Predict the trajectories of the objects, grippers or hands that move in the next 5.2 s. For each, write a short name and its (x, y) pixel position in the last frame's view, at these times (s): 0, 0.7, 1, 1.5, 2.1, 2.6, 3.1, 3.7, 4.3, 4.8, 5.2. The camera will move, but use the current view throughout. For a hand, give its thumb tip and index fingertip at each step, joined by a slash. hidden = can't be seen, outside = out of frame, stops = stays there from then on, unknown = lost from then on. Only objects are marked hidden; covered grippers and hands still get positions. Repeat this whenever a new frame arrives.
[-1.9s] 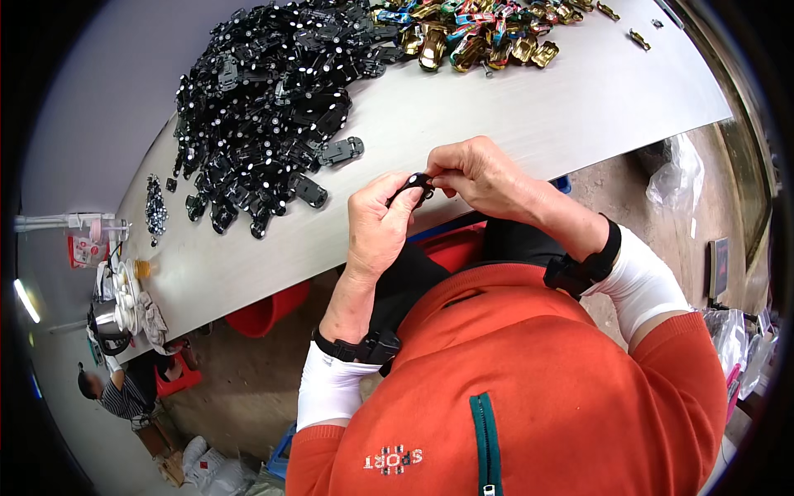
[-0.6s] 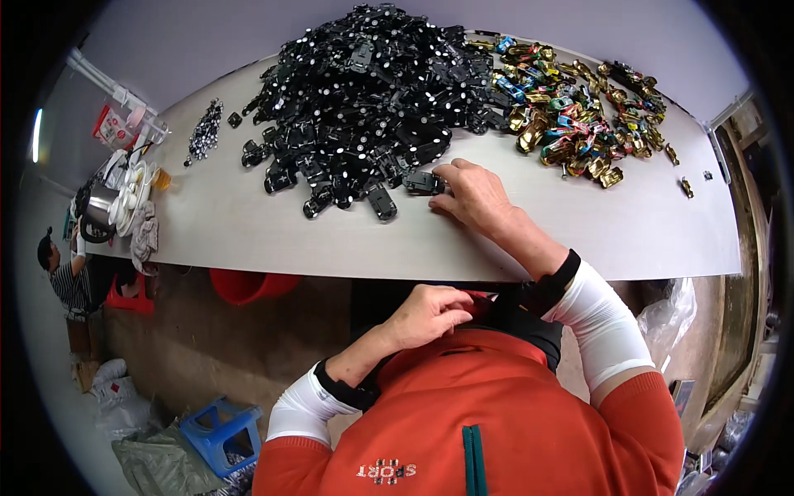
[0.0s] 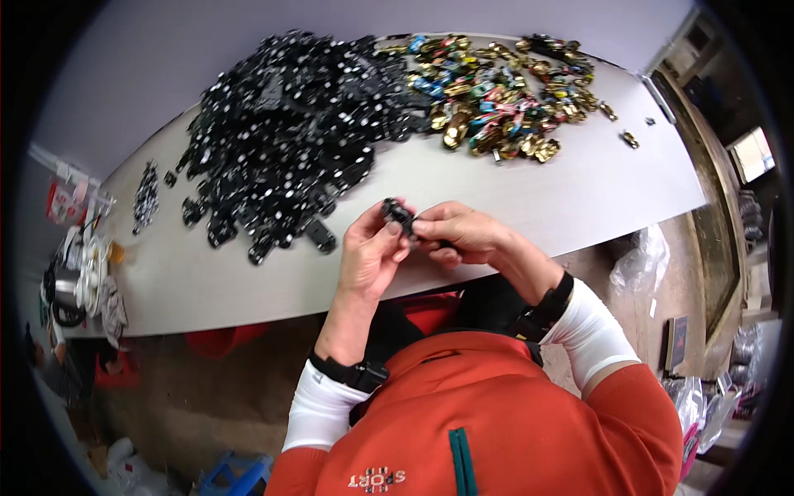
black toy car chassis: (398, 218) (397, 235) (408, 233) (396, 242) (377, 232) (402, 252) (381, 242) (396, 246) (406, 245) (408, 248) (422, 258)
yellow and blue car shell: (546, 150) (547, 149) (556, 167) (435, 226) (401, 214) (427, 229) (432, 236) (429, 242) (413, 237) (413, 242) (424, 245)
small black screwdriver: (444, 246) (456, 243) (461, 242) (469, 241) (466, 245) (464, 249) (464, 217) hidden hidden hidden (457, 232)
left hand: (395, 224)/(398, 202) (386, 231)/(389, 212) (396, 231)/(396, 206) (386, 242)/(398, 216) (352, 230)/(375, 210) (389, 256)/(401, 225) (364, 249)/(374, 218) (393, 252)/(389, 217) (410, 257)/(399, 218) (412, 258)/(401, 221) (423, 257)/(416, 217)
right hand: (415, 223)/(415, 243) (554, 142)/(555, 146) (533, 166)/(531, 167) (438, 229)/(439, 232) (437, 220)/(433, 203) (439, 211)/(431, 237) (428, 237)/(426, 221) (419, 247)/(427, 231) (419, 253)/(410, 218) (423, 256)/(407, 226) (427, 253)/(414, 204)

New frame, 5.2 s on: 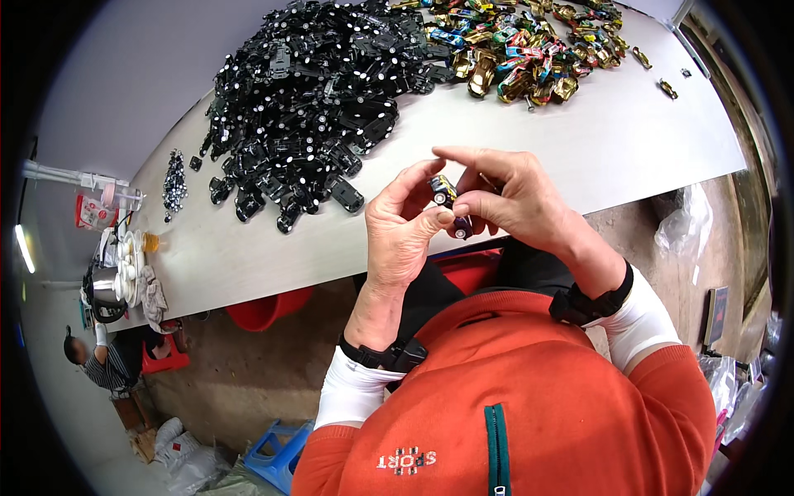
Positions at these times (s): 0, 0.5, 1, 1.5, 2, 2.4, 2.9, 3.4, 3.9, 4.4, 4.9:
black toy car chassis: (449, 211) (430, 195) (422, 199) (427, 200) (421, 195) (425, 191) (423, 208) (435, 219) (433, 209) (445, 229) (466, 273)
yellow and blue car shell: (447, 195) (432, 188) (425, 192) hidden hidden hidden hidden hidden hidden hidden hidden
small black screwdriver: (489, 182) (481, 191) (487, 208) (466, 204) (459, 192) (460, 192) (472, 202) (482, 229) (476, 215) (508, 197) hidden
left hand: (453, 210)/(444, 167) (439, 194)/(434, 180) (411, 191)/(425, 187) (430, 194)/(429, 191) (428, 187)/(426, 184) (436, 182)/(429, 181) (437, 210)/(436, 196) (447, 221)/(437, 205) (441, 207)/(431, 200) (443, 210)/(452, 208) (472, 268)/(479, 261)
right hand: (457, 206)/(441, 154) (456, 204)/(448, 191) (472, 187)/(467, 202) (464, 200)/(455, 206) (459, 189)/(452, 198) (459, 190)/(456, 197) (473, 202)/(461, 203) (462, 217)/(460, 221) (462, 205)/(453, 212) (495, 174)/(485, 181) (521, 212)/(517, 222)

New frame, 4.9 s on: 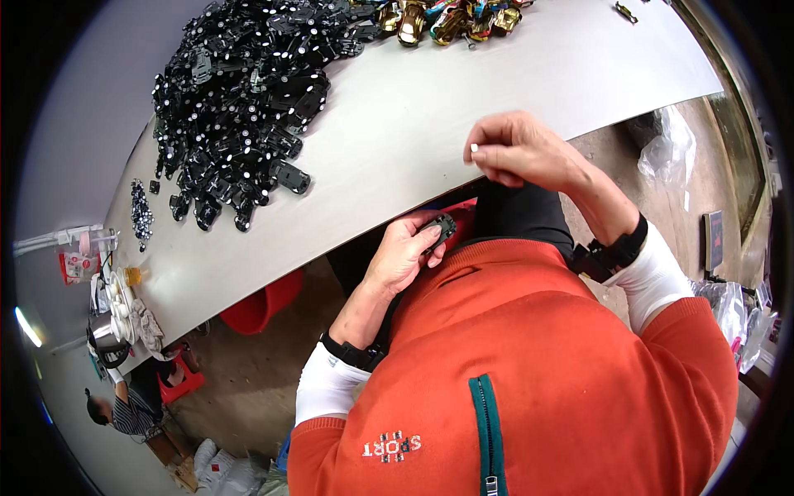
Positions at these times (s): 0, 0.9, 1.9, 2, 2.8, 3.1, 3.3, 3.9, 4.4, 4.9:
black toy car chassis: (435, 232) (452, 239) hidden hidden hidden hidden hidden hidden hidden hidden
black toy car chassis: (290, 177) (290, 177) (287, 177) (291, 172) (360, 141) (367, 140) (364, 140) (407, 171) (402, 158) (404, 160)
small black screwdriver: hidden hidden hidden hidden (415, 155) (430, 147) (433, 152) hidden hidden hidden
left hand: (440, 226)/(447, 216) (456, 240)/(462, 229) (299, 220)/(298, 206) (286, 213)/(283, 200) (344, 145)/(361, 122) (351, 146)/(373, 124) (348, 147)/(365, 123) (387, 169)/(404, 148) (392, 163)/(406, 145) (393, 164)/(405, 145)
right hand: (477, 156)/(475, 168) (475, 234)/(472, 244) (298, 194)/(315, 160) (302, 187)/(321, 158) (379, 133)/(387, 157) (384, 122)/(400, 150) (394, 128)/(404, 150) (417, 149)/(414, 145) (518, 24)/(522, 28) (529, 16)/(531, 17)

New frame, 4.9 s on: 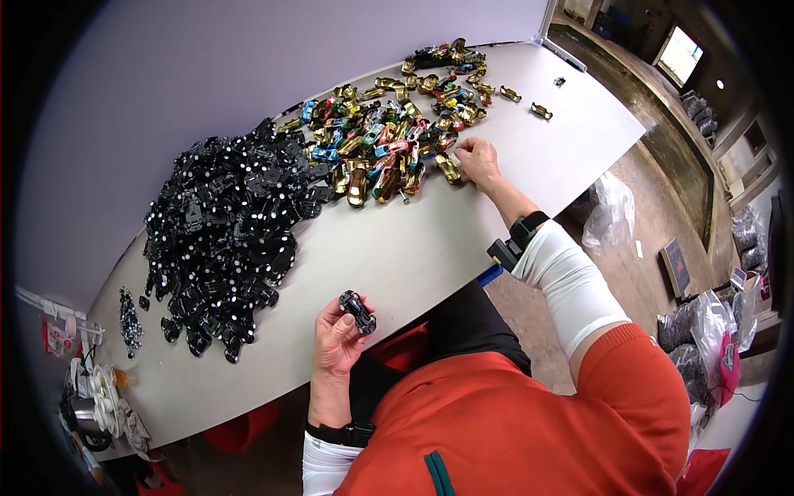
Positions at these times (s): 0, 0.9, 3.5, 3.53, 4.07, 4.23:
black toy car chassis: (357, 312) (368, 276) (328, 312) (328, 313) (337, 321) (336, 318)
red and white car shell: hidden (395, 213) (343, 301) (344, 301) (341, 309) (340, 307)
small black screwdriver: hidden (435, 221) (380, 298) (379, 299) hidden hidden
left hand: (350, 315)/(359, 297) (365, 278)/(366, 257) (338, 318)/(324, 287) (338, 318)/(325, 288) (350, 322)/(339, 299) (350, 319)/(338, 299)
right hand: (453, 151)/(455, 150) (403, 207)/(404, 210) (353, 315)/(338, 288) (353, 316)/(337, 288) (361, 324)/(342, 296) (366, 326)/(341, 289)

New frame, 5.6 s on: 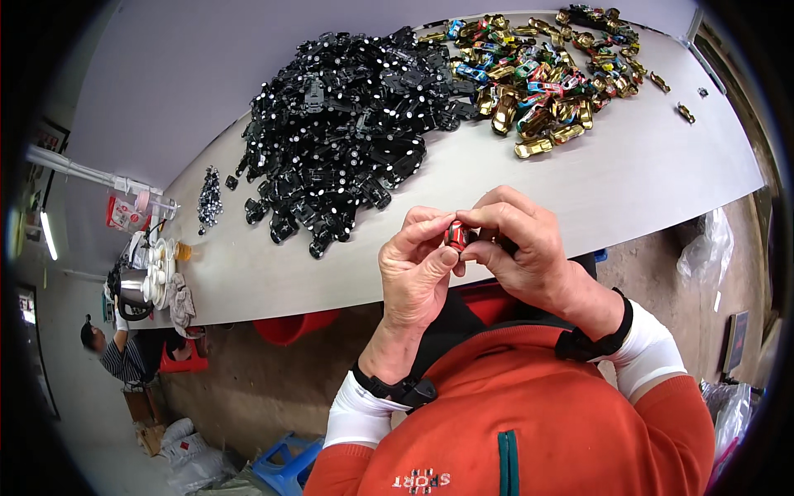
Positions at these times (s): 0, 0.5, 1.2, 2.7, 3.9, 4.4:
black toy car chassis: (452, 242) (448, 237) (443, 224) (433, 242) (448, 253) (443, 245)
red and white car shell: (457, 234) (455, 234) (445, 214) (443, 229) hidden hidden
small black screwdriver: (504, 244) (498, 236) (500, 221) (502, 253) (497, 271) (496, 270)
left hand: (450, 254)/(448, 222) (460, 247)/(443, 219) (415, 226)/(420, 204) (438, 245)/(449, 240) (458, 256)/(462, 247) (455, 249)/(456, 245)
right hand: (466, 249)/(464, 222) (464, 248)/(456, 223) (468, 232)/(461, 198) (478, 231)/(462, 240) (477, 256)/(478, 254) (474, 250)/(471, 247)

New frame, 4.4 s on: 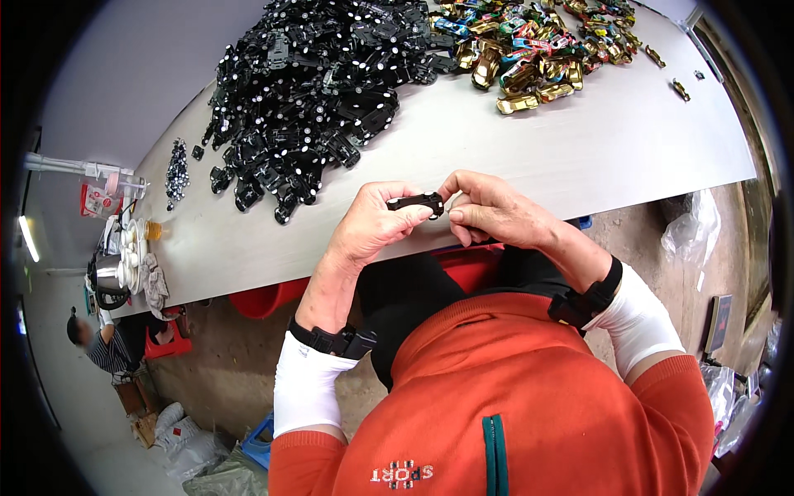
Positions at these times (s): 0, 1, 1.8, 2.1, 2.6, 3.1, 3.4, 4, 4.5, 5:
black toy car chassis: (416, 206) (420, 220) (436, 212) (443, 286) hidden hidden hidden hidden hidden hidden
green and gold car shell: (517, 103) (517, 103) (517, 103) (517, 103) (517, 105) (509, 139) (516, 129) (516, 130) (517, 131) (513, 126)
black toy car chassis: (376, 120) (376, 120) (376, 120) (376, 120) (376, 120) (371, 115) (392, 134) (463, 162) (441, 219) (431, 200)
left hand: (429, 210)/(431, 205) (429, 221)/(437, 215) (443, 214)/(450, 212) (451, 282)/(460, 278) (458, 298)/(461, 284) (373, 129)/(363, 122) (388, 137)/(383, 134) (431, 166)/(427, 162) (430, 222)/(452, 202) (419, 205)/(438, 179)
right hand: (450, 211)/(447, 208) (448, 216)/(443, 219) (455, 209)/(455, 215) (500, 217)/(496, 224) (530, 116)/(523, 106) (519, 133)/(521, 128) (517, 117)/(517, 116) (484, 158)/(465, 141) (502, 151)/(495, 132) (522, 136)/(516, 117)

